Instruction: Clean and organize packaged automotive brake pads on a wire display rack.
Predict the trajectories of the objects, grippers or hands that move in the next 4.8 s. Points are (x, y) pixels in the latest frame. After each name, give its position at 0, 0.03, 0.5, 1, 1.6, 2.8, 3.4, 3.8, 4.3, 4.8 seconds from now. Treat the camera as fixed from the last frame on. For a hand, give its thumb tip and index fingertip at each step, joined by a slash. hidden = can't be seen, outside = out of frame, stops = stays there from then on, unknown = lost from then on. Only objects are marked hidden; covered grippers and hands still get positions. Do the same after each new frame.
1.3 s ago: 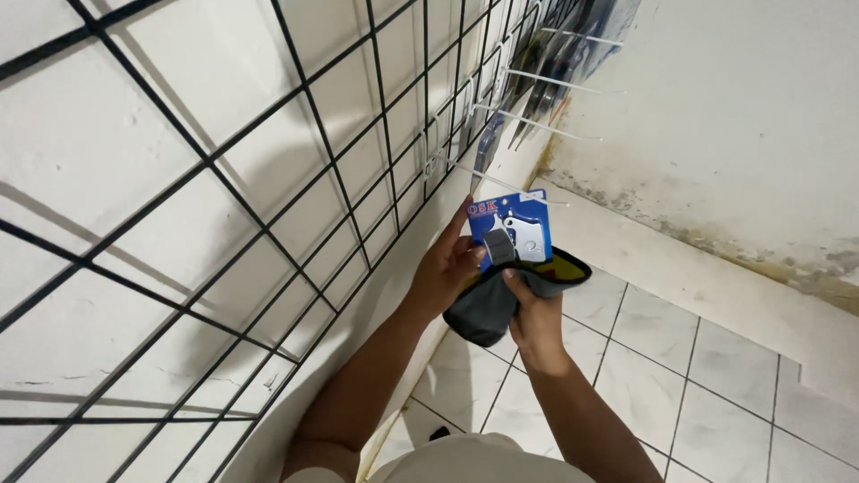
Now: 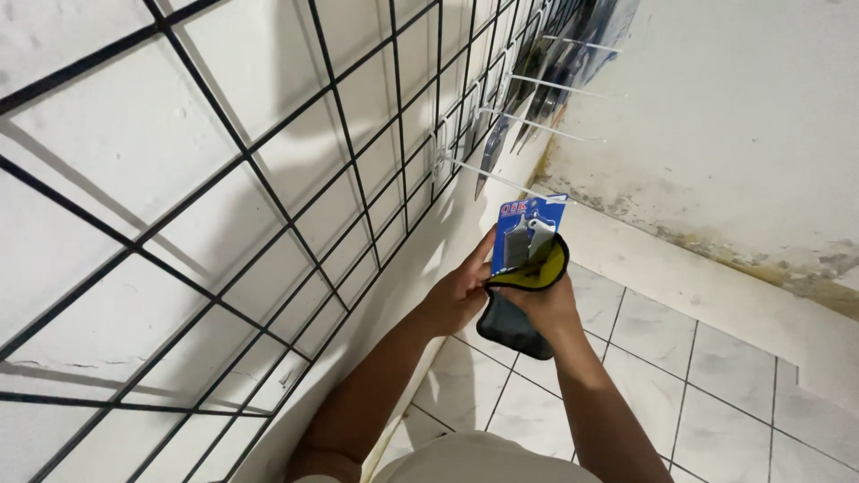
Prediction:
left hand: (486, 297)/(497, 221) (486, 297)/(496, 222) (489, 303)/(502, 221) (493, 306)/(499, 222) (490, 305)/(502, 228) (485, 282)/(489, 225) (486, 281)/(484, 223) (483, 278)/(478, 223) (486, 285)/(479, 233) (485, 278)/(481, 225)
right hand: (484, 292)/(520, 261) (485, 290)/(519, 261) (488, 291)/(537, 247) (494, 293)/(523, 263) (488, 276)/(515, 264) (498, 269)/(527, 252) (504, 267)/(532, 251) (518, 276)/(537, 262) (501, 276)/(530, 259) (520, 268)/(544, 252)

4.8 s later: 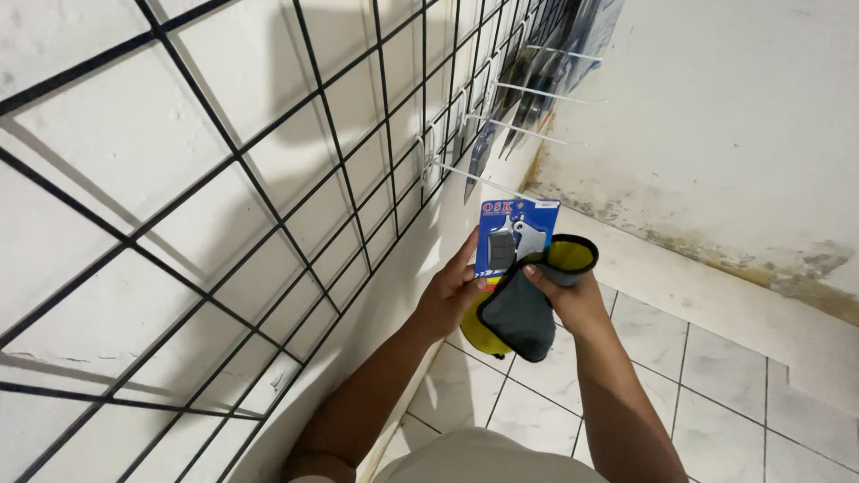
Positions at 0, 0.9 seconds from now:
left hand: (482, 282)/(478, 230) (480, 298)/(488, 248)
right hand: (517, 272)/(540, 256) (494, 281)/(529, 253)

